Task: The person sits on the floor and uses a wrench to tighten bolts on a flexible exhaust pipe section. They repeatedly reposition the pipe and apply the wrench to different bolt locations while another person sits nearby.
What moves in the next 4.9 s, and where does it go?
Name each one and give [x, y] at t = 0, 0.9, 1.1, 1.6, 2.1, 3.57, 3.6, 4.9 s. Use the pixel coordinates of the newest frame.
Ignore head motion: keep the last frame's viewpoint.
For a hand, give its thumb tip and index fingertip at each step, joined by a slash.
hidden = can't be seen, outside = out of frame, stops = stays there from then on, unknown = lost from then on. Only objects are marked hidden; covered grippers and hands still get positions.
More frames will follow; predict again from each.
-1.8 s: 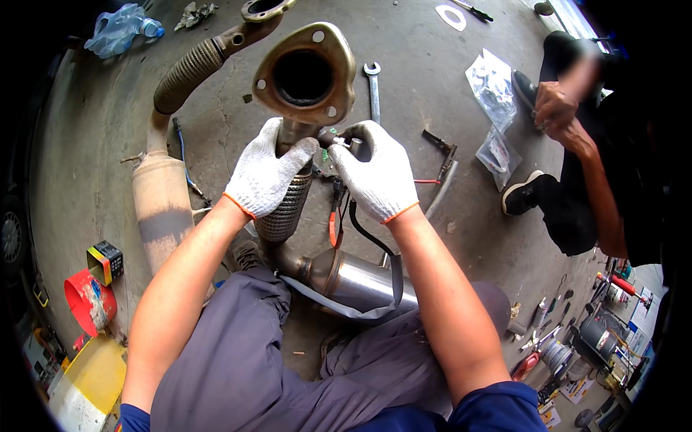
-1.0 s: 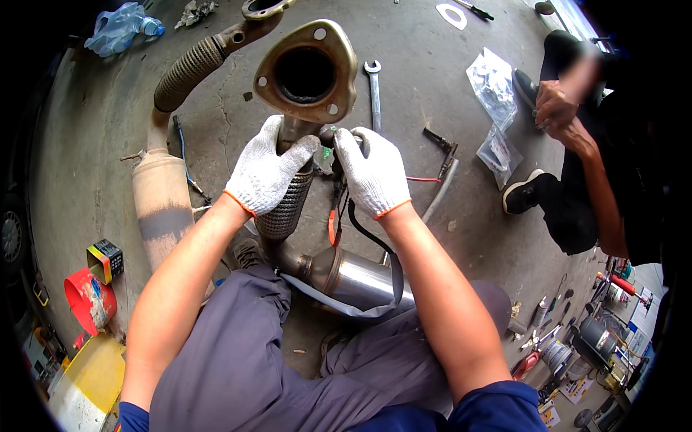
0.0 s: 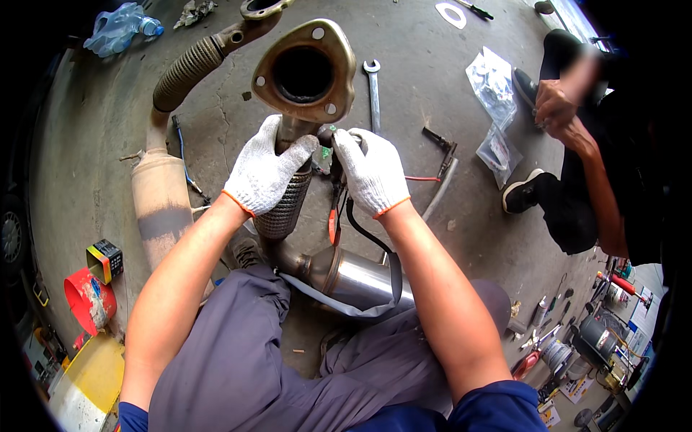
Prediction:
silver combination wrench: [374, 99] [374, 99] [374, 99] [374, 99] [374, 99] [374, 99] [374, 99] [467, 159]
left hand: [312, 140]/[295, 125] [312, 139]/[294, 125] [313, 138]/[296, 125] [312, 141]/[294, 123] [312, 139]/[294, 125] [314, 138]/[295, 124] [314, 138]/[294, 124] [326, 148]/[312, 104]
right hand: [331, 137]/[340, 150] [333, 142]/[343, 151] [340, 143]/[341, 146] [332, 138]/[335, 149] [348, 137]/[339, 141] [337, 134]/[325, 148] [337, 134]/[324, 148] [518, 166]/[518, 163]

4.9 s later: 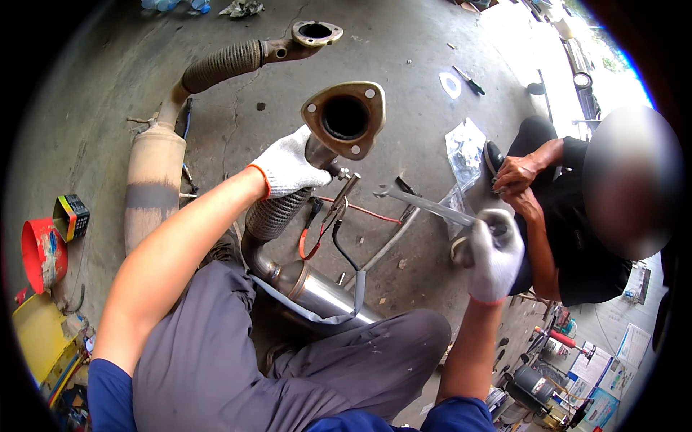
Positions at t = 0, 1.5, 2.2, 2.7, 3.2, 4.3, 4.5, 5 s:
silver combination wrench: [435, 207] [339, 239] [358, 219] [318, 219] [352, 250] [382, 161] stops
right hand: [473, 218]/[472, 216] [319, 302]/[328, 278] [344, 245]/[359, 224] [269, 287]/[288, 283] [290, 351]/[308, 343] [360, 159]/[344, 168] [348, 166]/[336, 177] [340, 167]/[334, 183]

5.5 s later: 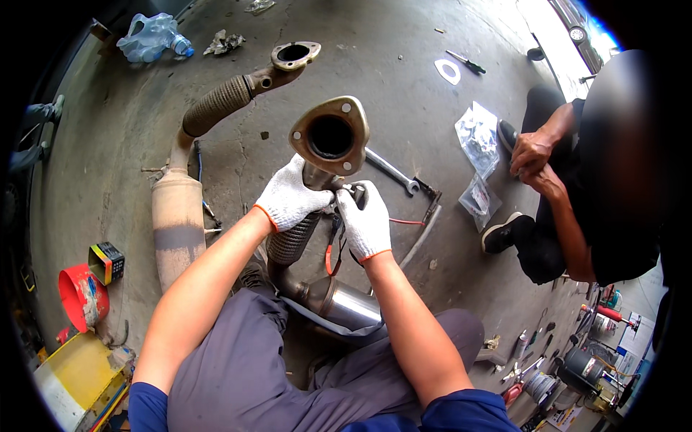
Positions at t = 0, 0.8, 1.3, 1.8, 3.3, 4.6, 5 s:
exhaust pipe with flex section and shiny canister: [290, 241] [291, 240] [289, 240] [291, 237] [318, 220] stops
shiny metal probe with red wire and hose: [351, 192] [343, 193] [351, 191] [380, 204] [396, 288] [389, 269] [388, 266]
left hand: [330, 197]/[317, 159] [331, 196]/[318, 159] [330, 196]/[317, 159] [330, 194]/[313, 156] [337, 290]/[344, 271] [331, 256]/[333, 244] [327, 252]/[330, 244]
right hand: [340, 186]/[345, 199] [343, 185]/[343, 198] [357, 189]/[352, 197] [398, 202]/[380, 212] [381, 275]/[359, 286] [374, 250]/[350, 265] [372, 250]/[356, 259]

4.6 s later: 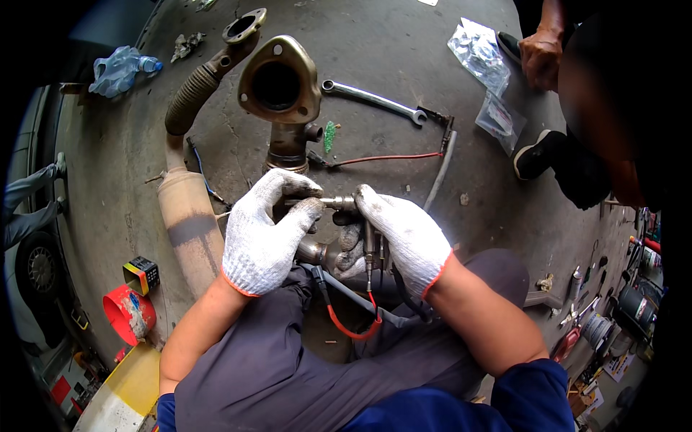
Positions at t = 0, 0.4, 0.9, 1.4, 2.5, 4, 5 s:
shiny metal probe with red wire and hose: [348, 203] [345, 201] [311, 227] [316, 220] [425, 145] [429, 133] [476, 146]
dark metal probe with red wire and grey hose: [439, 118] [439, 118] [439, 118] [439, 118] [439, 118] [464, 124] [472, 144]
left hand: [312, 207]/[313, 193] [308, 203]/[310, 194] [289, 218]/[289, 219] [264, 193]/[269, 198] [311, 207]/[312, 192] [480, 155]/[457, 138] [246, 186]/[310, 224]
right hand: [360, 190]/[341, 214] [356, 190]/[347, 205] [320, 225]/[338, 224] [326, 216]/[346, 222] [436, 141]/[422, 148] [450, 140]/[438, 148] [492, 145]/[471, 139]

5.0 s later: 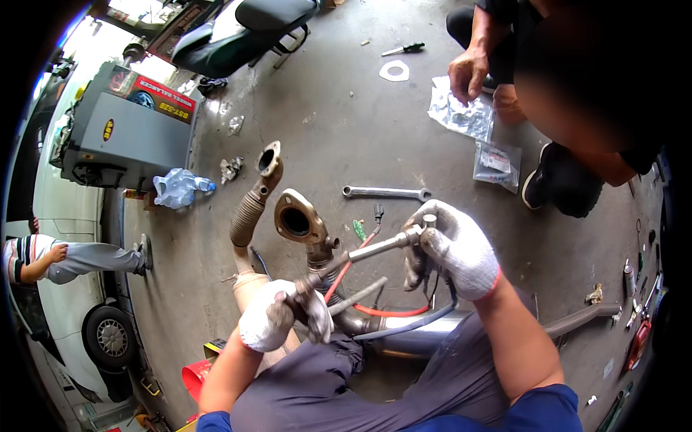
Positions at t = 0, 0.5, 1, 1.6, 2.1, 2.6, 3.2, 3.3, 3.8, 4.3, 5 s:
exhaust pipe with flex section and shiny canister: [328, 279] [328, 279] [328, 279] [328, 279] [328, 279] [328, 279] [328, 279] [328, 279] [317, 248] [328, 290] [328, 290]
shiny metal probe with red wire and hose: [409, 237] [393, 259] [383, 266] [377, 268] [377, 269] [408, 221] [415, 232] [389, 255] [250, 293] [284, 195] [284, 193]
dark metal probe with red wire and grey hose: [310, 282] [276, 275] [300, 275] [305, 276] [300, 278] [320, 260] [385, 260] [378, 272] [286, 295] hidden hidden
left hand: [276, 295]/[319, 307] [310, 312]/[314, 291] [317, 310]/[326, 284] [314, 299]/[325, 282] [313, 294]/[326, 284] [338, 285]/[338, 256] [421, 271]/[407, 236] [423, 272]/[416, 239] [312, 287]/[326, 275] [246, 210]/[240, 199] [270, 203]/[261, 188]
right hand: [417, 233]/[408, 231] [403, 256]/[396, 247] [393, 265]/[387, 258] [388, 265]/[382, 260] [386, 265]/[383, 260] [417, 218]/[411, 224] [427, 227]/[414, 235] [404, 250]/[396, 252] [246, 298]/[256, 290] [284, 191]/[290, 199] [283, 188]/[289, 197]

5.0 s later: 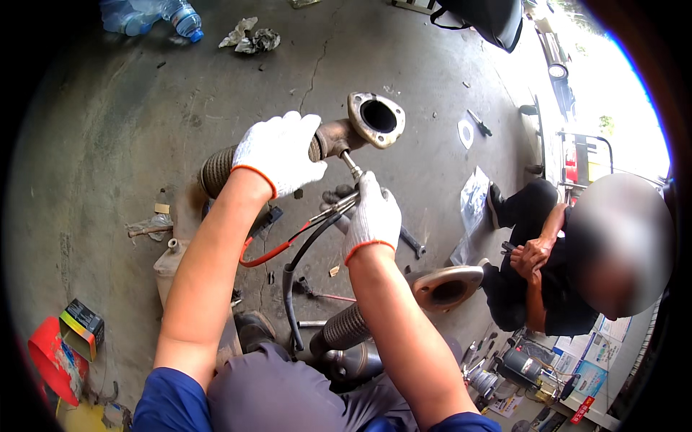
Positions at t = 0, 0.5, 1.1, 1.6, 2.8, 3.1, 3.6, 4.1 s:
shiny metal probe with red wire and hose: [357, 174] [346, 178] [335, 183] [335, 182] [345, 177] [342, 176] [341, 180] [346, 176]
right hand: [368, 172]/[355, 183] [355, 163]/[345, 182] [346, 157]/[342, 177] [345, 158]/[345, 177] [354, 156]/[346, 173] [356, 151]/[340, 176] [347, 153]/[347, 176] [356, 153]/[342, 173]

